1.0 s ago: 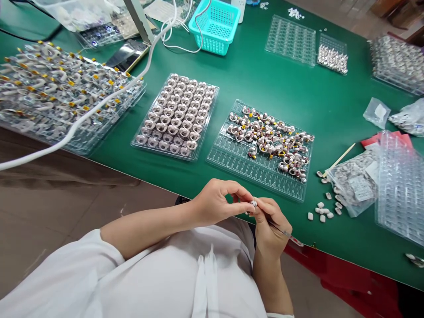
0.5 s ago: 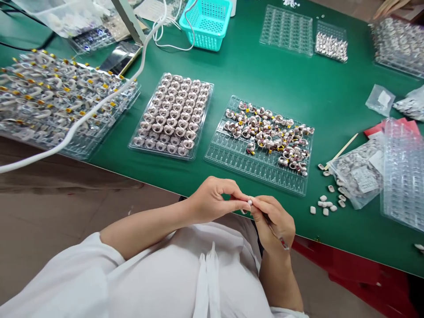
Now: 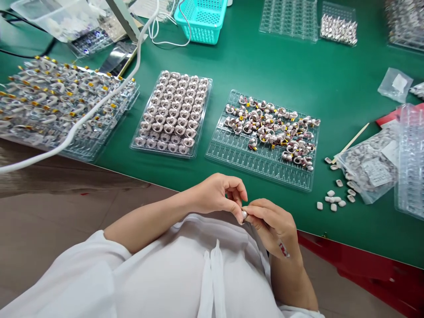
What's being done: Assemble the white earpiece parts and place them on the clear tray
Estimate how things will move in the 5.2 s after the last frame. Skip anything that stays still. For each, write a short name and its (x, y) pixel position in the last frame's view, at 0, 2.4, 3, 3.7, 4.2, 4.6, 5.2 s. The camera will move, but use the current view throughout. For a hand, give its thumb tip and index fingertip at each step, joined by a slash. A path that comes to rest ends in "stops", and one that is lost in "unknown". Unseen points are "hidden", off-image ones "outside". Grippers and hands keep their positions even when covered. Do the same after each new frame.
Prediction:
white earpiece shell with wiring: (244, 215) (243, 189) (243, 192) (251, 193) (252, 189) (251, 193) (252, 196)
metal tweezers: (281, 246) hidden hidden (310, 244) (265, 226) (285, 215) (274, 214)
left hand: (246, 221)/(242, 202) (249, 192)/(250, 187) (250, 195)/(249, 189) (255, 196)/(255, 190) (252, 194)/(255, 187) (248, 192)/(257, 191) (251, 194)/(259, 191)

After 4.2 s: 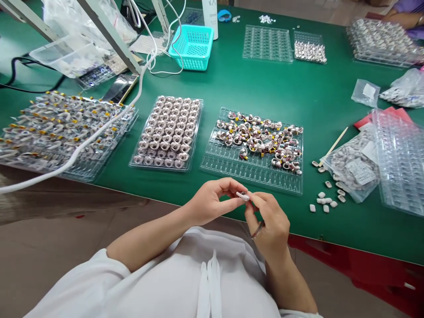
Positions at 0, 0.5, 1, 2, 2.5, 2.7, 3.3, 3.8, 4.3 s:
white earpiece shell with wiring: (242, 196) (242, 200) (244, 202) (245, 204) (242, 200) (242, 202) (240, 208) (240, 210) (242, 203)
metal tweezers: (257, 231) (275, 219) (265, 219) (262, 229) (268, 219) (270, 218) (264, 216) (261, 218) (263, 214)
left hand: (243, 201)/(246, 194) (240, 199)/(248, 197) (242, 201)/(250, 198) (254, 209)/(250, 201) (253, 200)/(248, 200) (250, 204)/(247, 202) (242, 212)/(243, 207) (245, 216)/(244, 210) (249, 206)/(243, 200)
right hand: (250, 205)/(246, 195) (248, 204)/(246, 199) (251, 205)/(249, 203) (254, 210)/(250, 210) (249, 209)/(245, 205) (249, 210)/(246, 206) (245, 212)/(243, 211) (247, 216)/(246, 217) (247, 209)/(247, 211)

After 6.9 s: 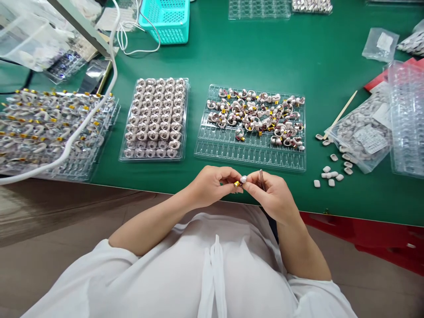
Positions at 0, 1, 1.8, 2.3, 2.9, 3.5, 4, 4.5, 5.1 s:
metal tweezers: (262, 180) (254, 220) (305, 203) (307, 199) (284, 205) (283, 202) (282, 202) (283, 198) (313, 195)
small white earpiece cap: (244, 178) (243, 180) (267, 182) (275, 184) (249, 186) (248, 186) hidden hidden (257, 185)
left hand: (236, 187)/(242, 185) (240, 180)/(243, 183) (247, 183)/(245, 179) (242, 180)/(243, 176) (241, 177)/(243, 173) (243, 178)/(244, 174) (242, 178)/(242, 174) (240, 179)/(243, 176) (240, 184)/(245, 186)
right hand: (245, 183)/(246, 189) (246, 194)/(241, 193) (284, 189)/(269, 185) (279, 189)/(273, 186) (262, 197)/(262, 189) (262, 194)/(263, 190) (262, 194)/(262, 189) (261, 194)/(262, 188) (281, 186)/(271, 185)

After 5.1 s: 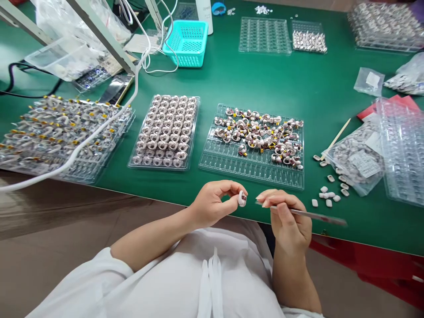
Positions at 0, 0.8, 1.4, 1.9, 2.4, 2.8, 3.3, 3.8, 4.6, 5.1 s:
white earpiece shell with wiring: (242, 199) (246, 197) (245, 202) (246, 202) (244, 196) (246, 199) (248, 197) (251, 202) (244, 208) (244, 202)
metal tweezers: (309, 215) (274, 207) (272, 204) (271, 201) (280, 201) (270, 201) (278, 201) (276, 201) (273, 208) (266, 233)
small white earpiece cap: (257, 201) hidden hidden hidden hidden (251, 195) (251, 192) (252, 196) (248, 202) (248, 198)
left hand: (241, 198)/(245, 201) (247, 198)/(253, 191) (248, 203)/(255, 200) (246, 202)/(256, 199) (249, 194)/(250, 191) (248, 197)/(251, 194) (246, 198)/(253, 192) (246, 201)/(255, 196) (247, 208)/(249, 204) (250, 200)/(248, 197)
right hand: (279, 203)/(270, 202) (248, 198)/(250, 197) (249, 201)/(253, 203) (249, 201)/(253, 204) (257, 203)/(254, 200) (249, 202)/(247, 203) (254, 202)/(251, 200) (252, 202)/(253, 202) (250, 208)/(253, 204) (250, 207)/(249, 203)

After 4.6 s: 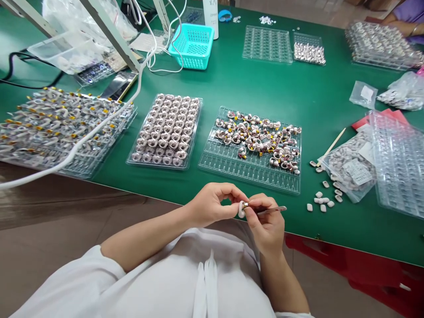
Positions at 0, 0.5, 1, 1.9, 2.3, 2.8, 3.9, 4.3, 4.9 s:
white earpiece shell with wiring: (242, 209) (242, 203) (242, 205) (247, 205) (242, 200) (247, 194) (242, 189) (244, 193) (245, 201)
metal tweezers: (270, 210) (262, 235) (263, 242) (263, 236) (257, 243) (334, 191) (266, 218) (274, 215) (281, 215)
small white earpiece cap: (325, 184) (325, 184) (325, 184) (325, 184) (325, 184) (324, 184) (257, 192) (253, 195) (251, 202)
left hand: (246, 209)/(247, 205) (248, 202)/(246, 199) (247, 202)/(246, 199) (247, 207)/(247, 200) (243, 198)/(243, 199) (249, 195)/(248, 196) (246, 190)/(245, 187) (248, 193)/(246, 190) (252, 200)/(249, 197)
right hand: (248, 209)/(251, 206) (247, 209)/(248, 204) (247, 210)/(248, 207) (248, 208)/(249, 206) (254, 214)/(252, 211) (331, 188)/(328, 187) (260, 200)/(258, 198) (257, 202)/(256, 198) (255, 205)/(253, 201)

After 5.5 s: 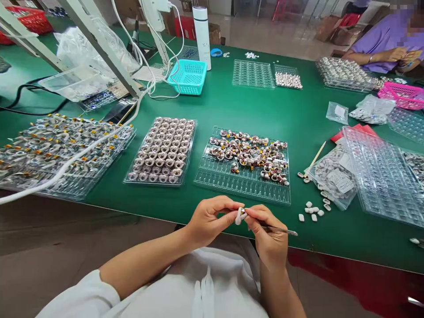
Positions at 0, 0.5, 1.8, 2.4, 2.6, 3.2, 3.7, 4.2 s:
white earpiece shell with wiring: (240, 216) (241, 216) (242, 215) (244, 217) (244, 217) (243, 216) (245, 221) (244, 223)
metal tweezers: (280, 231) (277, 227) (272, 222) (273, 229) (276, 232) (274, 229) (277, 226) (279, 233)
right hand: (248, 219)/(247, 214) (246, 217)/(246, 212) (246, 216)/(246, 217) (250, 221)/(249, 220) (250, 221)/(250, 220) (249, 220)/(248, 219) (250, 221)/(250, 220) (251, 224)/(249, 223)

